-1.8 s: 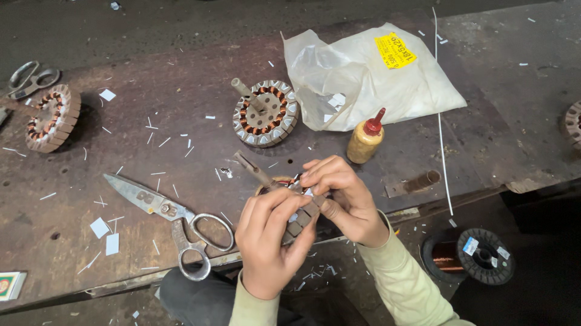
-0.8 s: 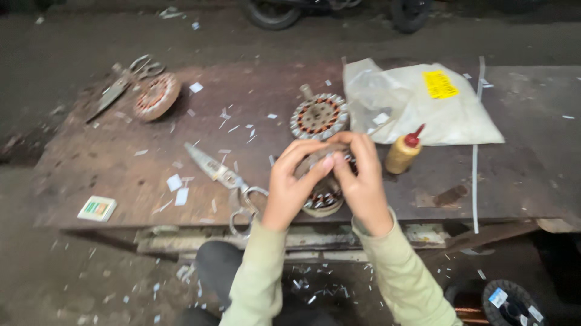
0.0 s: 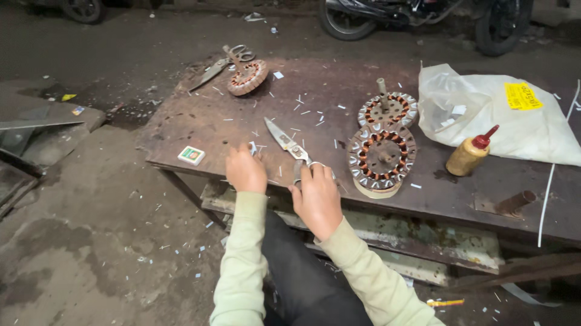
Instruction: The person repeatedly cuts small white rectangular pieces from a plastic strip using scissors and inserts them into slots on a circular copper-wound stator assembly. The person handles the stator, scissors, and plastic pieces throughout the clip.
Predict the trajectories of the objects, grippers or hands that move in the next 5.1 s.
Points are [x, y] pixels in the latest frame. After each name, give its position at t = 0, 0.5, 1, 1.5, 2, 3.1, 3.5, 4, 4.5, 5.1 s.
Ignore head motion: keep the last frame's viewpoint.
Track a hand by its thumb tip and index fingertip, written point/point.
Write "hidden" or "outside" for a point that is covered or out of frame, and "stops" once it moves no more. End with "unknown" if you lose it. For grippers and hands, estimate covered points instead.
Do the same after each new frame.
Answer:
copper-wound stator with shaft: [381, 156] [381, 156] [381, 156] [381, 156] [381, 156] [381, 156] [381, 156] [381, 156] [381, 156] [398, 161]
large silver scissors: [299, 153] [305, 178] [301, 235] [304, 236] [306, 234] [308, 148] stops
small white plastic piece: [267, 176] [275, 189] [280, 202] [287, 204] [281, 203] [313, 209] [326, 215] [340, 220] [389, 167] [410, 152]
left hand: [259, 155]/[250, 150] [273, 187]/[275, 181] [283, 206]/[280, 196] [287, 207]/[284, 199] [280, 205]/[277, 199] [307, 215]/[309, 207] [322, 218]/[323, 211] [339, 221]/[327, 221] [367, 162]/[367, 160] [403, 146]/[409, 135]
right hand: [293, 187]/[302, 171] [306, 221]/[317, 205] [298, 272]/[304, 264] [294, 257]/[312, 254] [295, 259]/[301, 256] [323, 218]/[320, 209] [332, 219]/[330, 211] [345, 222]/[342, 216] [387, 174]/[393, 170] [419, 150]/[424, 146]

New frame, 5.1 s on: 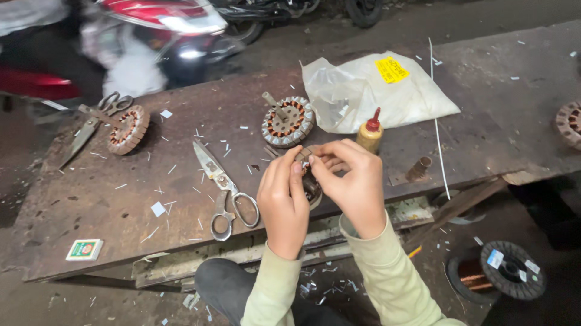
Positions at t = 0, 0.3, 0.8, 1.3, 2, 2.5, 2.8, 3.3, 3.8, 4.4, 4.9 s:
copper-wound stator with shaft: [304, 172] [307, 171] [309, 177] [310, 181] [290, 170] stops
large silver scissors: [223, 182] [223, 182] [223, 182] [223, 182] [223, 182] [220, 190] [225, 189] [247, 243] [255, 272] [262, 272] [262, 270]
small white plastic piece: [306, 164] [322, 161] [321, 167] hidden hidden hidden hidden hidden hidden hidden hidden
small white plastic piece: [158, 209] [158, 209] [158, 209] [158, 209] [158, 209] [156, 215] [156, 219] [190, 249] [221, 257] [229, 252] [234, 259]
left hand: [294, 164]/[297, 149] [309, 169]/[305, 154] [319, 176]/[306, 159] [321, 181]/[311, 168] [281, 147]/[271, 140] [160, 213]/[155, 203] [163, 221]/[154, 212] [198, 246]/[193, 238] [226, 259]/[220, 249] [229, 256]/[224, 248] [236, 263]/[234, 254]
right hand: [315, 158]/[318, 152] [321, 166]/[327, 152] [325, 169]/[318, 152] [328, 176]/[327, 161] [290, 146]/[288, 136] [218, 229]/[220, 215] [216, 237]/[222, 215] [254, 287]/[266, 269] [254, 316]/[267, 300] [258, 296]/[273, 292] [255, 313]/[273, 297]

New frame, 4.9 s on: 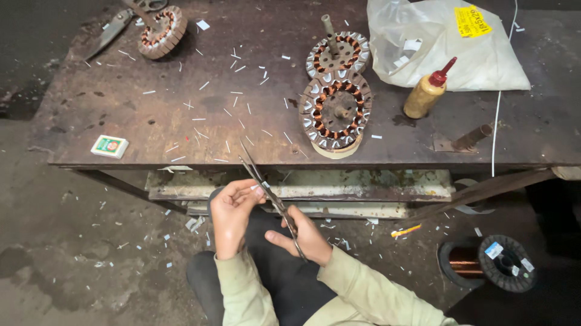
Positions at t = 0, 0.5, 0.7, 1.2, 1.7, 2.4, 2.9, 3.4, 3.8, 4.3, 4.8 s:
copper-wound stator with shaft: [336, 109] [336, 109] [336, 109] [336, 109] [336, 109] [336, 109] [367, 112] [360, 111] [361, 122] [367, 135] [364, 136]
large silver scissors: [278, 205] [264, 169] [242, 123] [241, 115] stops
small white plastic piece: [258, 187] [229, 189] [222, 190] [285, 192] [318, 189] [381, 77] [404, 92] [398, 99] [400, 110] [406, 115] [401, 116]
left hand: [260, 191]/[258, 182] [229, 193]/[223, 181] [221, 195]/[216, 185] [277, 196]/[275, 184] [306, 188]/[295, 194] [354, 53]/[342, 57] [391, 88]/[389, 83] [402, 104]/[393, 82] [400, 115]/[395, 97] [408, 131]/[407, 113] [400, 136]/[400, 110]
right hand: [269, 239]/[287, 229] [267, 202]/[269, 203] [238, 162]/[248, 144] [294, 194]/[287, 184] [313, 184]/[312, 178] [368, 85]/[371, 81] [395, 99]/[395, 97] [393, 110]/[391, 92] [394, 115]/[393, 104] [401, 126]/[404, 117] [398, 133]/[383, 114]

